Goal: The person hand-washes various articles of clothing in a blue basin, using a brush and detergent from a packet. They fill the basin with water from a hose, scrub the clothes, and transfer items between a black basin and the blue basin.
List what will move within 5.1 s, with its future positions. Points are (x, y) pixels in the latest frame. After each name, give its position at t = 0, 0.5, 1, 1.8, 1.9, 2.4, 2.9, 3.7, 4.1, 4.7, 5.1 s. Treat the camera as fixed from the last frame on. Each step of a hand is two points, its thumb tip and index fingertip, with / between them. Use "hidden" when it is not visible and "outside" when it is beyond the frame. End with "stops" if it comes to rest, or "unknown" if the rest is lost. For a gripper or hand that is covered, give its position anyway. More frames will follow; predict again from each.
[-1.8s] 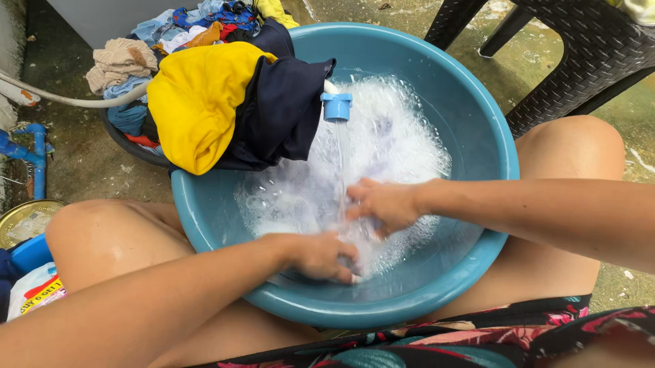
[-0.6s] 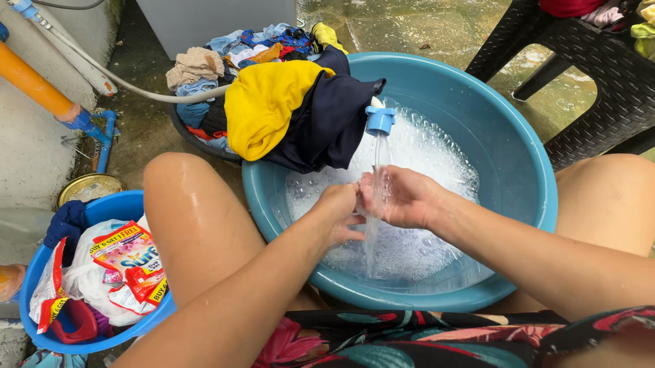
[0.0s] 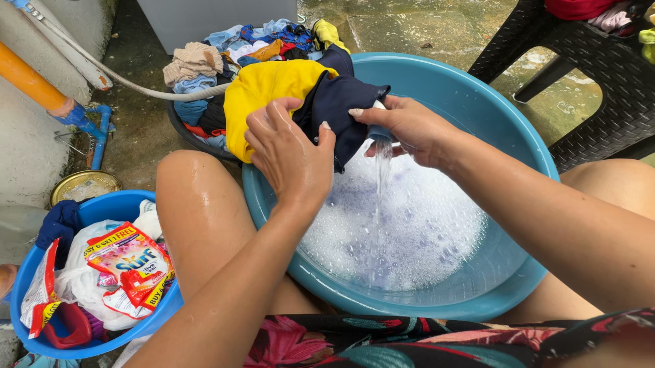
yellow garment: (264, 94) (319, 56) (374, 85) (365, 79) stops
plain navy garment: (343, 110) (365, 107) (307, 76) stops
grey hose with blue nozzle: (174, 97) (196, 75) (230, 49) (223, 58) stops
bunch of pale blue, grey and brown small clothes: hidden hidden hidden hidden (259, 126) (259, 126) (262, 124) (156, 32) (330, 94) (365, 165) (378, 165)
left hand: (326, 131)/(293, 107) (319, 62)/(301, 40) (363, 140)/(372, 85) (257, 78)/(258, 80) (237, 84)/(235, 87) (266, 132)/(253, 116) (277, 145)/(276, 140) outside (325, 72)/(328, 60) (362, 220)/(369, 183) (405, 161)/(377, 147)
right hand: (358, 109)/(366, 113) (408, 108)/(411, 98) (388, 132)/(387, 127) (288, 98)/(281, 89) (269, 93)/(262, 88) (266, 88)/(262, 93) (264, 96)/(263, 100) (255, 80)/(255, 71) (390, 92)/(384, 90) (391, 236)/(378, 193) (408, 140)/(386, 153)

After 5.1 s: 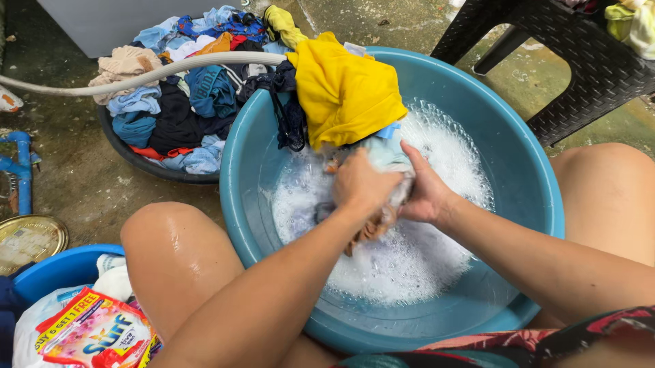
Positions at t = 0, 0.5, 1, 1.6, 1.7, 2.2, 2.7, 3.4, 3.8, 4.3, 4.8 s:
bunch of pale blue, grey and brown small clothes: (377, 184) (400, 189) (379, 189) (349, 210) stops
black laundry basin: (189, 107) (189, 107) (189, 107) (189, 107) (189, 107) (189, 107) (200, 112) (202, 128) (192, 135) stops
bunch of light blue and teal clothes: (135, 114) (135, 114) (135, 114) (135, 114) (135, 114) (135, 114) (135, 114) (135, 114) (135, 114) (158, 135) (170, 154)
beige knit garment: (125, 70) (125, 70) (125, 70) (125, 70) (125, 70) (125, 70) (125, 70) (125, 70) (125, 70) (132, 98) (138, 113)
left hand: (402, 175)/(368, 158) (378, 179)/(356, 151) (360, 253)/(385, 210) (261, 112)/(265, 118) (230, 103)/(237, 110) (230, 151)/(235, 156) (247, 167)/(251, 173) (236, 195)/(240, 201) (200, 181)/(176, 187) (136, 145)/(113, 147) (137, 138)/(132, 148)
right hand: (401, 147)/(376, 163) (412, 159)/(401, 166) (410, 234)/(384, 190) (282, 143)/(277, 130) (256, 128)/(248, 113) (235, 133)/(218, 107) (235, 142)/(230, 124) (228, 142)/(238, 130) (233, 146)/(237, 136) (236, 142)/(226, 119) (229, 139)/(225, 120)

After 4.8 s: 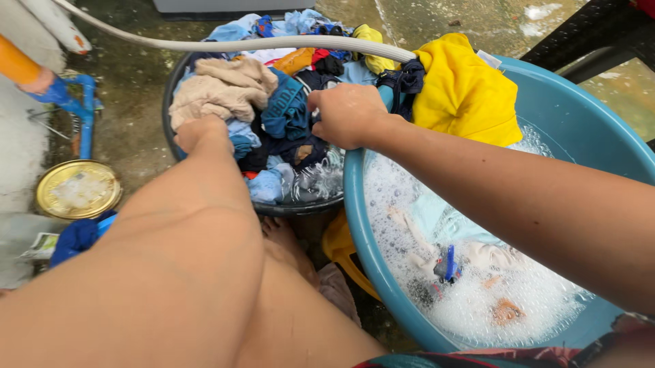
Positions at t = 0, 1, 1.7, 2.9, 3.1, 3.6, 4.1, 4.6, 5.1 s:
bunch of light blue and teal clothes: (241, 138) (521, 259) stops
beige knit garment: (223, 90) (404, 139) (434, 78) (452, 240) stops
black garment: (256, 153) (256, 153) (256, 153) (256, 153) (266, 113) (354, 57) outside (463, 166) (419, 171)
left hand: (208, 115)/(200, 124) (400, 141)/(385, 91) (482, 77)/(474, 58) (262, 149)/(216, 123) (233, 149)/(201, 136) outside/(242, 0) outside (446, 198)/(435, 131) (300, 61)/(307, 70)
right hand: (319, 137)/(315, 114) (527, 181)/(511, 141) (445, 204)/(434, 179) (314, 151)/(319, 147) (313, 152)/(318, 148) (325, 142)/(327, 85) outside (451, 209)/(444, 146) (342, 100)/(336, 79)

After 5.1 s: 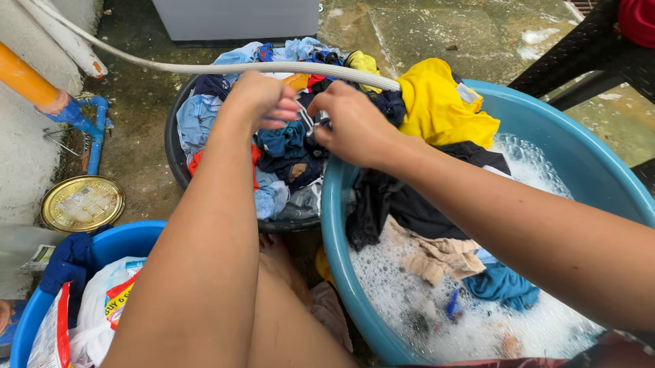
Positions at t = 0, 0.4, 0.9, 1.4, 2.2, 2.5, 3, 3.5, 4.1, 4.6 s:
bunch of teal printed and red clothes: (280, 143) (280, 143) (267, 139) (297, 89) (503, 175) (505, 168) stops
bunch with navy numbered jersey: (315, 114) (315, 114) (315, 114) (315, 114) (315, 114) (315, 114) (315, 114) (323, 109) (285, 118) outside
left hand: (286, 90)/(294, 98) (275, 154)/(245, 145) (276, 163)/(255, 165) (276, 43)/(273, 41) (501, 127)/(485, 128) (336, 97)/(335, 104) (330, 128)/(287, 110) (314, 136)/(293, 123) (257, 76)/(264, 75) unknown
right hand: (322, 127)/(316, 108) (304, 165)/(292, 134) (296, 162)/(291, 140) (355, 116)/(363, 81) (573, 139)/(569, 113) (384, 133)/(373, 122) (315, 167)/(312, 150) (317, 159)/(319, 153) (312, 160)/(321, 96) outside

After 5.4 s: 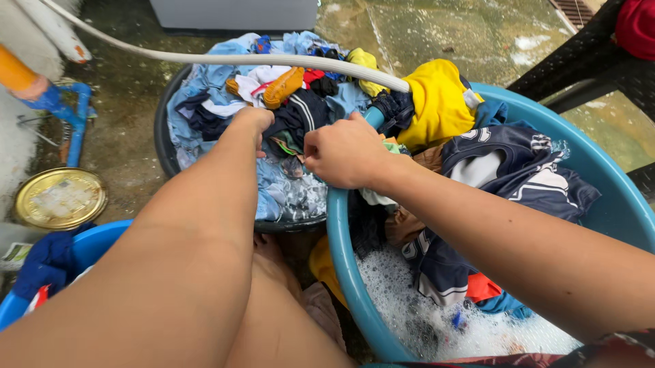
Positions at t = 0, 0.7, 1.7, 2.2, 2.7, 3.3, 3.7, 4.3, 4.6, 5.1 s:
bunch with navy white-striped shorts: (299, 118) (308, 106) (294, 122) (231, 93) outside (539, 181) (548, 171) stops
bunch of mustard and white red-trimmed clothes: (268, 86) (268, 86) (268, 86) (268, 86) (268, 86) (268, 86) (268, 86) (268, 86) (253, 121) (260, 109)
left hand: (272, 119)/(264, 126) (304, 120)/(258, 130) (292, 141)/(261, 141) (221, 92)/(191, 131) unknown
right hand: (308, 162)/(314, 164) (315, 157)/(318, 162) (309, 151)/(319, 156) (342, 161)/(334, 145) (563, 133)/(553, 60) (629, 199)/(632, 193) (420, 119)/(416, 108) (294, 162)/(277, 124) (291, 155)/(284, 121) (315, 136)/(310, 110)

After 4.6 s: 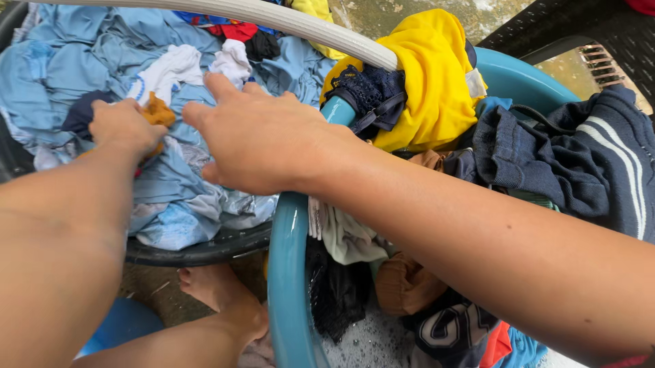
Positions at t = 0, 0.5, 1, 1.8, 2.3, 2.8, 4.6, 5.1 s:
bunch of mustard and white red-trimmed clothes: (152, 112) (99, 145) hidden (560, 243) (646, 227) stops
bunch of blue patterned, red and white clothes: (235, 36) (235, 36) (235, 36) (235, 36) (235, 36) hidden (146, 85) outside
left hand: (165, 134)/(136, 114) (108, 52)/(104, 36) unknown
right hand: (212, 183)/(193, 123) (243, 158)/(229, 113) unknown

